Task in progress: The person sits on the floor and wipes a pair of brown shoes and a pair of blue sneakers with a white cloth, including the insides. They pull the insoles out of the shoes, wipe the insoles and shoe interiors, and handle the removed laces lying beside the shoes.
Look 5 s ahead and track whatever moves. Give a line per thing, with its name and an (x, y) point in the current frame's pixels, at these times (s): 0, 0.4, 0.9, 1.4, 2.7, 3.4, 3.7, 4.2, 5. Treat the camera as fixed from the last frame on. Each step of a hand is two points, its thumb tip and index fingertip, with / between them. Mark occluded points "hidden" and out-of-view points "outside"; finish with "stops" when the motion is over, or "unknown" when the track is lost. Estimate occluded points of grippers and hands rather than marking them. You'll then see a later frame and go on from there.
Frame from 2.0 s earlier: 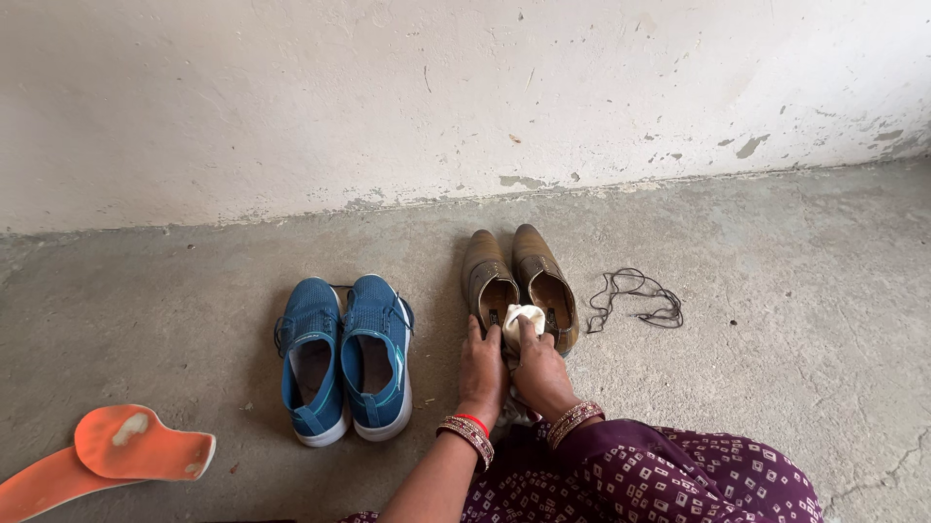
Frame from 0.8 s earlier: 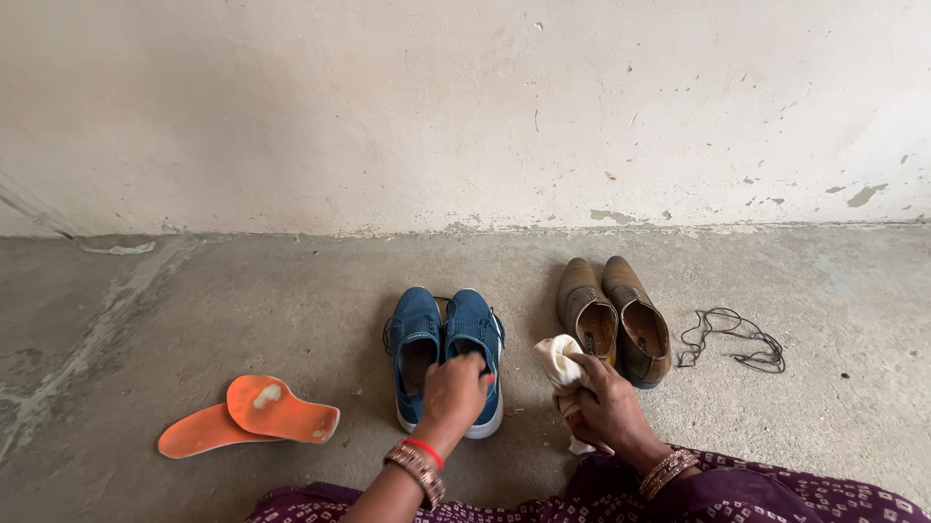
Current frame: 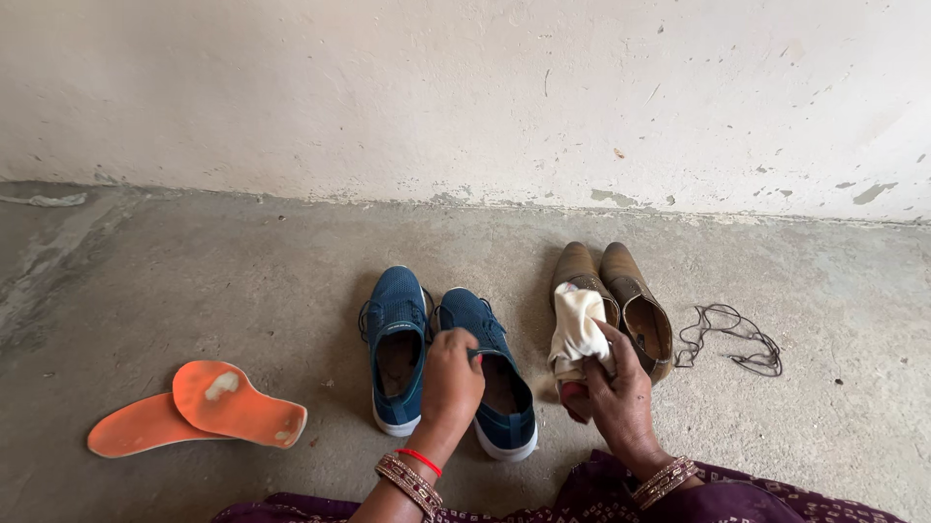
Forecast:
white cloth: (577, 334) (512, 362) (482, 309) (546, 368) (496, 428) (516, 446) (587, 443) (594, 418) (561, 397)
blue sneaker: (487, 372) (493, 373) (500, 378) (500, 372) (502, 357) (513, 351) (519, 361) (510, 361) (518, 368)
left hand: (479, 356)/(471, 339) (476, 383)/(458, 351) (474, 381)/(457, 344) (471, 377)/(453, 335) (468, 362)/(482, 355) (489, 381)/(501, 363) (494, 384)/(504, 366) (504, 375)/(498, 368) (501, 385)/(502, 360)
right hand: (585, 358)/(592, 323) (530, 396)/(525, 363) (493, 343)/(489, 305) (554, 372)/(544, 349) (533, 441)/(499, 437) (543, 465)/(518, 441) (601, 450)/(580, 434) (595, 406)/(593, 379) (551, 404)/(552, 395)

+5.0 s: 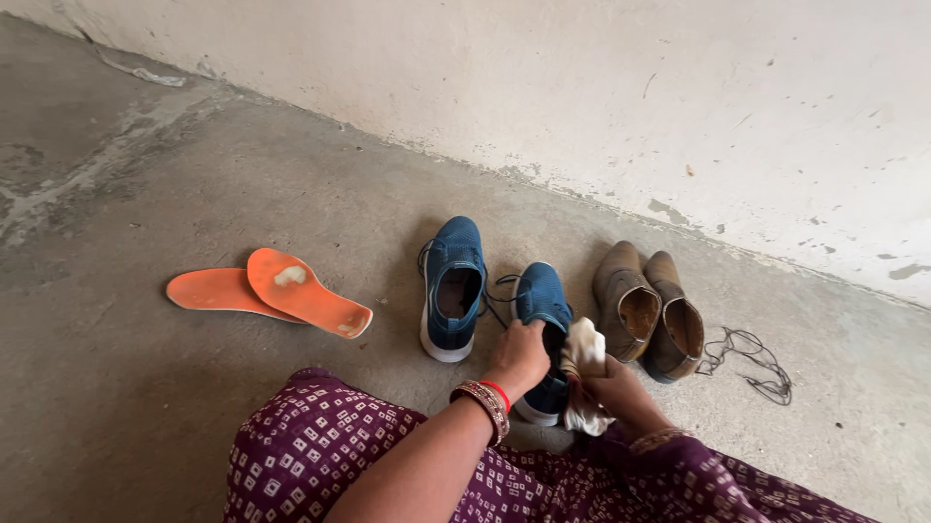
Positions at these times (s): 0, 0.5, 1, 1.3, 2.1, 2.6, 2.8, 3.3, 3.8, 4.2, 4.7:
white cloth: (585, 370) (595, 301) (594, 338) (589, 286) (556, 282) (575, 319) (586, 339) (546, 279) (565, 306) (576, 364) (592, 332)
left hand: (536, 343)/(540, 324) (544, 359)/(537, 330) (545, 368)/(532, 325) (547, 367)/(537, 327) (542, 362)/(536, 328) (542, 357)/(530, 324) (541, 357)/(529, 325) (546, 354)/(531, 325) (545, 350)/(531, 326) (542, 351)/(527, 325) (536, 353)/(533, 323)
right hand: (575, 373)/(575, 368) (598, 310)/(609, 287) (601, 339)/(607, 318) (588, 306)/(596, 275) (566, 295)/(565, 275) (575, 334)/(582, 316) (591, 340)/(587, 333) (539, 299)/(548, 264) (559, 323)/(570, 297) (572, 377)/(570, 365) (605, 351)/(611, 316)

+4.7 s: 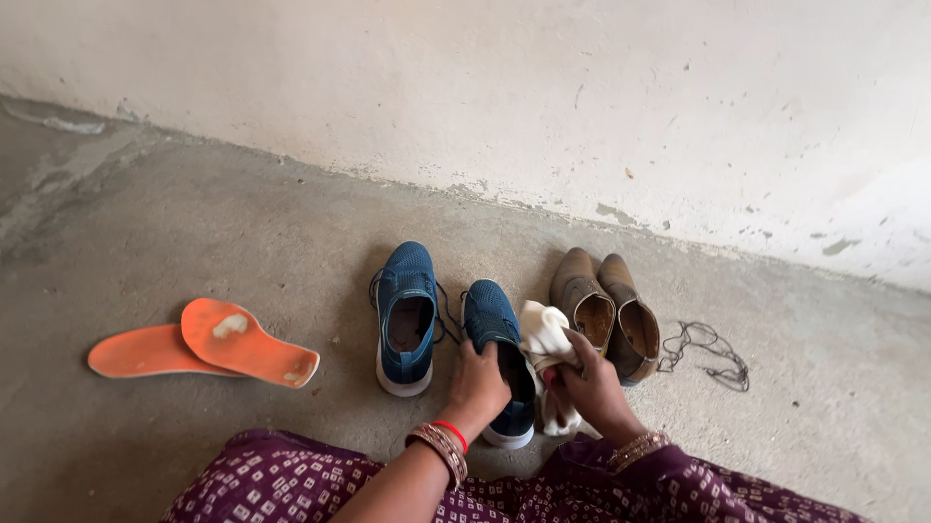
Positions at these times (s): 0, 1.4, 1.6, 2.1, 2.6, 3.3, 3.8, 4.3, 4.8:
white cloth: (547, 349) (560, 303) (528, 334) (577, 331) (520, 327) (521, 326) (541, 311) (570, 307) (555, 336)
blue sneaker: (499, 362) (509, 366) (510, 369) (511, 371) (515, 373) (519, 372) (518, 371) stops
left hand: (494, 377)/(489, 346) (486, 338)/(509, 342) (486, 338)/(509, 342) (482, 339)/(500, 343) (490, 342)/(506, 343) (490, 334)/(519, 339) (490, 333)/(518, 340) (486, 334)/(513, 350) (481, 331)/(514, 339)
right hand: (561, 366)/(564, 330) (558, 340)/(571, 310) (536, 362)/(543, 331) (588, 340)/(593, 320) (538, 362)/(545, 319) (537, 358)/(535, 323) (551, 347)/(555, 314) (571, 335)/(581, 311) (558, 361)/(568, 348)

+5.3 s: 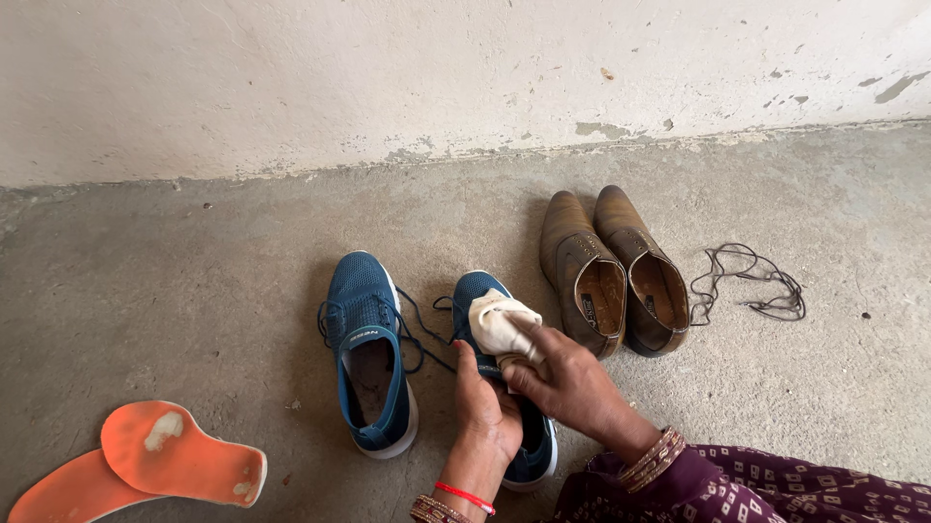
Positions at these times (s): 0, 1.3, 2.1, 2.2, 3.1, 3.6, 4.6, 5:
white cloth: (502, 328) (544, 344) (551, 369) stops
left hand: (456, 346)/(506, 336) (492, 349)/(505, 345) (488, 345)/(514, 342) (487, 344)/(513, 341) (481, 346)/(512, 345) stops
right hand: (513, 373)/(516, 313) (549, 357)/(552, 334) (514, 350)/(514, 342) (515, 348)/(515, 343) (511, 344)/(517, 341) (526, 320)/(532, 323) (577, 316)/(589, 324) (531, 343)/(523, 336)

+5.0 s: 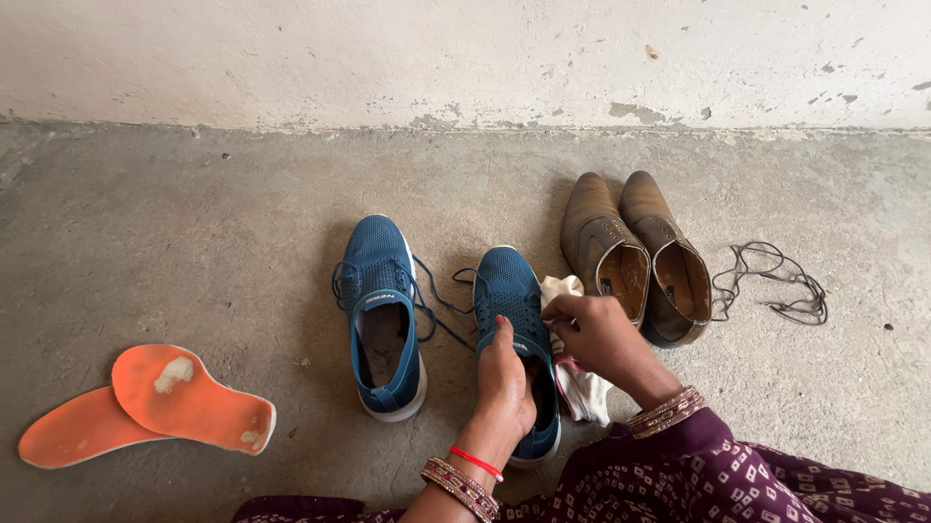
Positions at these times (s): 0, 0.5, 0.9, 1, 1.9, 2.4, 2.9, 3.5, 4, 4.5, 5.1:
white cloth: (576, 356) (576, 356) (576, 356) (576, 356) (524, 281) (505, 286) (512, 299) (483, 287) (528, 292) (502, 293) (531, 293)
left hand: (498, 318)/(530, 326) (487, 320)/(519, 320) (491, 318)/(517, 322) (491, 319)/(516, 325) (504, 317)/(532, 312) (502, 319)/(530, 312) (477, 306)/(528, 300) (469, 310)/(516, 302) (468, 307)/(518, 301) (478, 309)/(514, 302) (471, 308)/(521, 300)
right hand: (556, 323)/(547, 315) (548, 329)/(548, 321) (587, 274)/(589, 279) (594, 278)/(600, 280) (547, 304)/(543, 257) (532, 329)/(542, 280) (534, 320)/(529, 284) (524, 320)/(509, 283) (552, 311)/(550, 277) (533, 323)/(518, 294) (536, 326)/(553, 308)

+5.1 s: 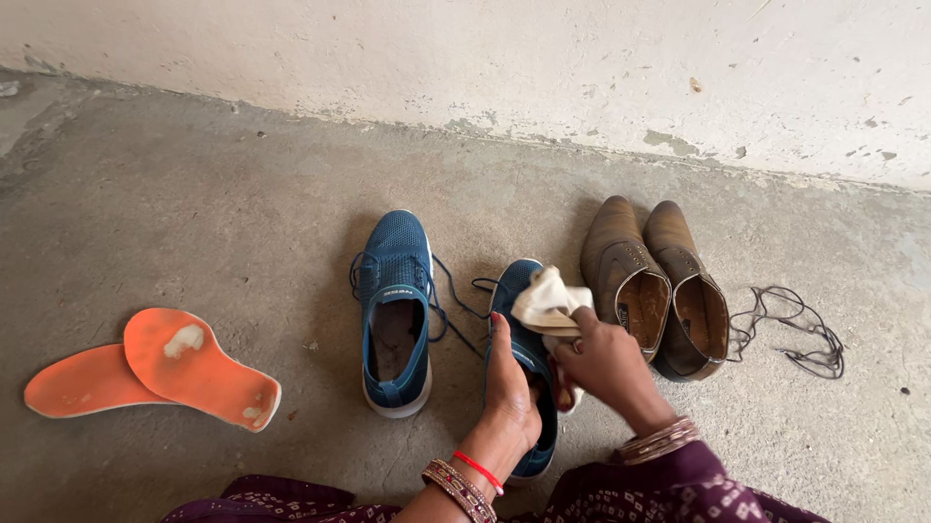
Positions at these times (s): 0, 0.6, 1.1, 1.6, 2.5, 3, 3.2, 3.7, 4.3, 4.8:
white cloth: (551, 309) (542, 320) (537, 325) (534, 330) (500, 318) (474, 317) (483, 309) (485, 314) (485, 337) (497, 372)
blue sneaker: (524, 368) (525, 367) (524, 367) (521, 369) (492, 463) (508, 407) (508, 406) (514, 404) (513, 394) (517, 402)
left hand: (491, 317)/(540, 315) (493, 313)/(541, 310) (491, 312)/(541, 316) (484, 316)/(534, 311) (506, 330)/(514, 299) (477, 340)/(461, 314) (490, 344)/(474, 320) (490, 347)/(481, 325) (480, 356)/(480, 351) (487, 350)/(486, 348)
right hand: (552, 343)/(570, 327) (549, 345)/(557, 317) (555, 349)/(554, 316) (551, 375)/(541, 331) (536, 399)/(539, 311) (520, 456)/(519, 413) (528, 449)/(523, 408) (528, 447)/(521, 408) stops

